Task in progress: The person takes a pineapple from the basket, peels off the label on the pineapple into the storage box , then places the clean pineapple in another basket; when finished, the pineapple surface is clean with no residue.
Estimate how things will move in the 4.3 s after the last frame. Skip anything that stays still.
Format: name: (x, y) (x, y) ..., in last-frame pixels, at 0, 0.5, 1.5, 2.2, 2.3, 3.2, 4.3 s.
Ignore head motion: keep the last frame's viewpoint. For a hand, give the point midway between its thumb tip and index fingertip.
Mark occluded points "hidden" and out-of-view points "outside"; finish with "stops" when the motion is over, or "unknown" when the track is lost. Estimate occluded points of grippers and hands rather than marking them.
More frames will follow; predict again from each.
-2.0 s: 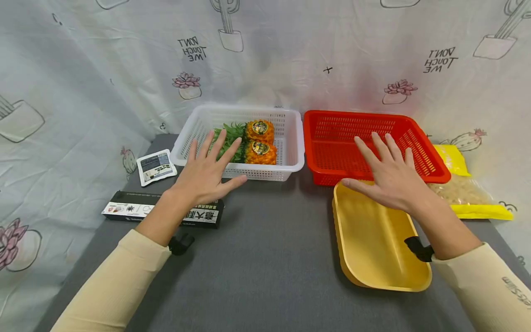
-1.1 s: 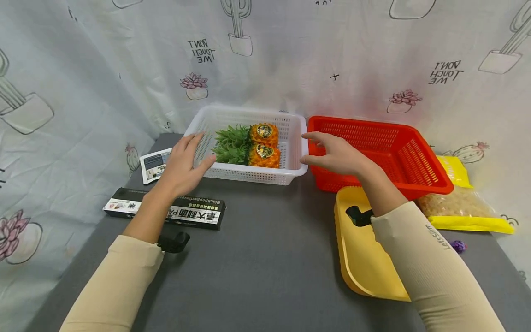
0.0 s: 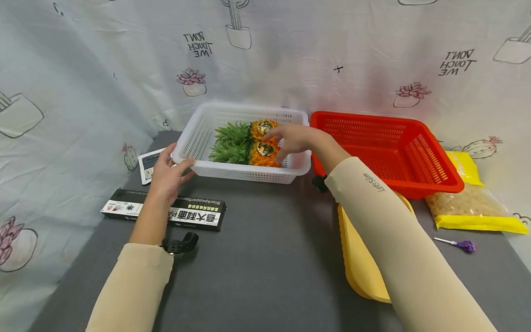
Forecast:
small pineapple with green leaves: (253, 154) (253, 154) (252, 154) (252, 152) (252, 152) (268, 149) (281, 221)
round black and yellow label sticker: (265, 148) (265, 148) (263, 150) (263, 147) (263, 145) (285, 142) (300, 213)
right hand: (267, 152) (256, 148) (258, 154) (259, 151) (258, 149) (278, 144) (292, 217)

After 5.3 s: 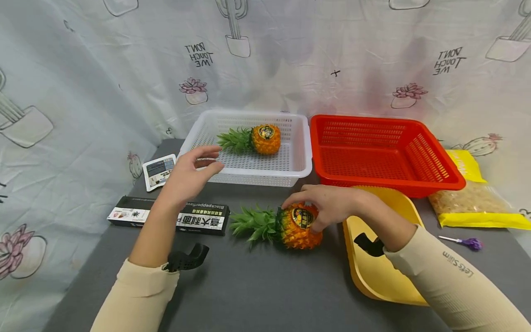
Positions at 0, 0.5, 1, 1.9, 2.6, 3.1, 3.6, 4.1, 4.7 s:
round black and yellow label sticker: (302, 218) (303, 218) (304, 219) (303, 222) (303, 222) (304, 219) (305, 214) (314, 209) (333, 203)
left hand: (218, 156) (274, 196) (290, 219) stops
right hand: (295, 221) (297, 218) (300, 219) (306, 220) (306, 219) (305, 216) (305, 208) (315, 200) (332, 195)

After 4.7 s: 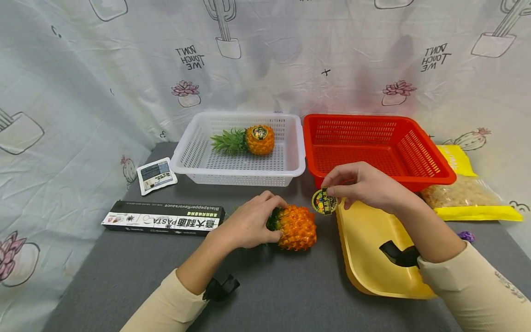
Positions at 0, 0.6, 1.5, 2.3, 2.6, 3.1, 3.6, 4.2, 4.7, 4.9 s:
round black and yellow label sticker: (324, 201) (340, 199) (353, 212) (351, 218) (350, 222) stops
right hand: (324, 193) (340, 190) (352, 203) (351, 210) (349, 213) (353, 212) (338, 201) (307, 203) (292, 220) (291, 224)

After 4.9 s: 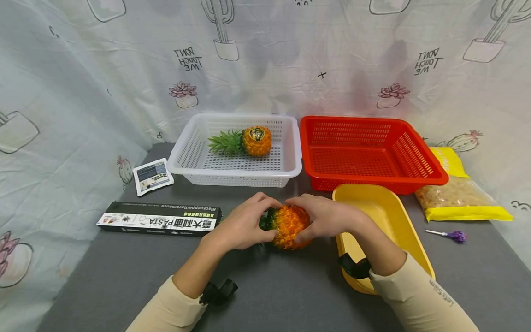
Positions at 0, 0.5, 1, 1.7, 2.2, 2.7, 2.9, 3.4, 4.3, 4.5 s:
small pineapple with green leaves: (277, 227) (278, 222) (280, 218) (306, 213) (337, 189) (348, 153) (349, 145) (357, 133) (349, 142) (349, 142)
left hand: (278, 222) (278, 218) (272, 209) (247, 178) (238, 176) stops
right hand: (288, 224) (286, 223) (293, 219) (323, 208) (349, 180) (360, 146) (365, 137) (371, 131) (364, 140) (364, 140)

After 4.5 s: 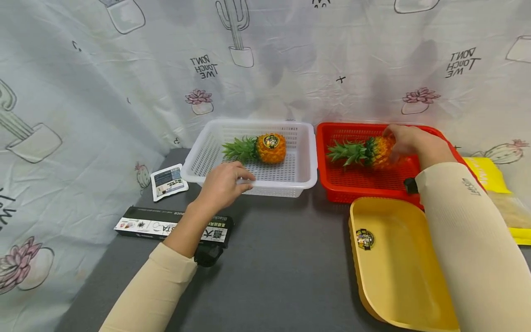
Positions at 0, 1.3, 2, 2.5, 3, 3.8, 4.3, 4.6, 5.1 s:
right hand: (387, 148) (392, 142) (355, 136) (336, 133) (320, 131) (284, 131) (278, 138) (275, 139) (270, 144)

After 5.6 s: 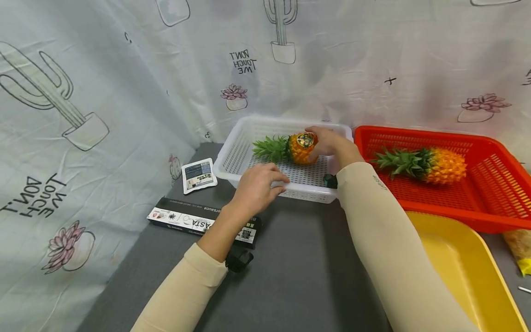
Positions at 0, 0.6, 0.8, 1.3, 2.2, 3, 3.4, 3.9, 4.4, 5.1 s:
small pineapple with green leaves: (291, 148) (290, 148) (290, 149) (291, 147) (296, 134) (307, 139) (312, 142) (327, 150) (344, 179) (341, 215)
right hand: (305, 144) (305, 146) (305, 147) (306, 146) (313, 130) (326, 135) (334, 139) (351, 151) (371, 177) (368, 215)

